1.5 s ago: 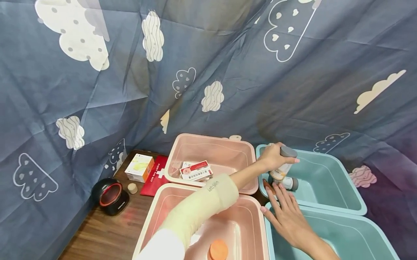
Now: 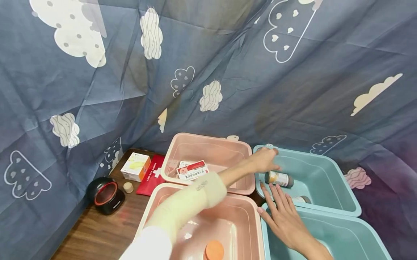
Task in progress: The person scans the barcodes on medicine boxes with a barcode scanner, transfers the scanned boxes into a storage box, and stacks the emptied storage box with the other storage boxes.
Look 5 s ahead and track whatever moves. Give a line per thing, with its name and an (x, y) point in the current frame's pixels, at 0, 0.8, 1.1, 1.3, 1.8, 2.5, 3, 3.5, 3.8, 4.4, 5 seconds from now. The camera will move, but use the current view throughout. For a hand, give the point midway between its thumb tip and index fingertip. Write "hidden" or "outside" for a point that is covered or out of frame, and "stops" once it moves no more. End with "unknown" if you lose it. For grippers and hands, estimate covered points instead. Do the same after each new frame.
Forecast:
orange medicine bottle: (214, 252) (214, 252) (214, 252) (214, 252) (211, 248) (159, 191) (110, 191) (108, 193) (109, 193) (121, 183) (168, 146)
left hand: (286, 162) (238, 234) (223, 254) (226, 255) (220, 246) (166, 180) (116, 181) (114, 184) (116, 185) (128, 173) (181, 135)

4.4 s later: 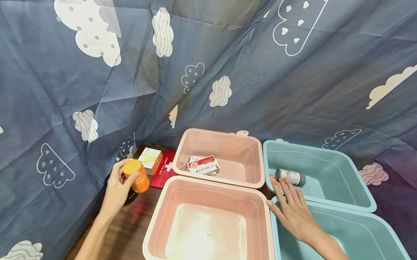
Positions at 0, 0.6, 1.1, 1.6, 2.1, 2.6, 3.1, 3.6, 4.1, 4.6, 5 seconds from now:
orange medicine bottle: (136, 176) (179, 140) (241, 134) (291, 153) (290, 162) (282, 171) (280, 167) stops
large pink plastic storage box: (209, 225) (209, 225) (209, 225) (209, 225) (209, 225) (209, 225) (209, 225) (209, 225) (209, 225) (204, 224) (201, 227)
left hand: (142, 166) (191, 130) (255, 125) (305, 146) (304, 158) (298, 153) (269, 126) (209, 133) (179, 191) (165, 198) (161, 199)

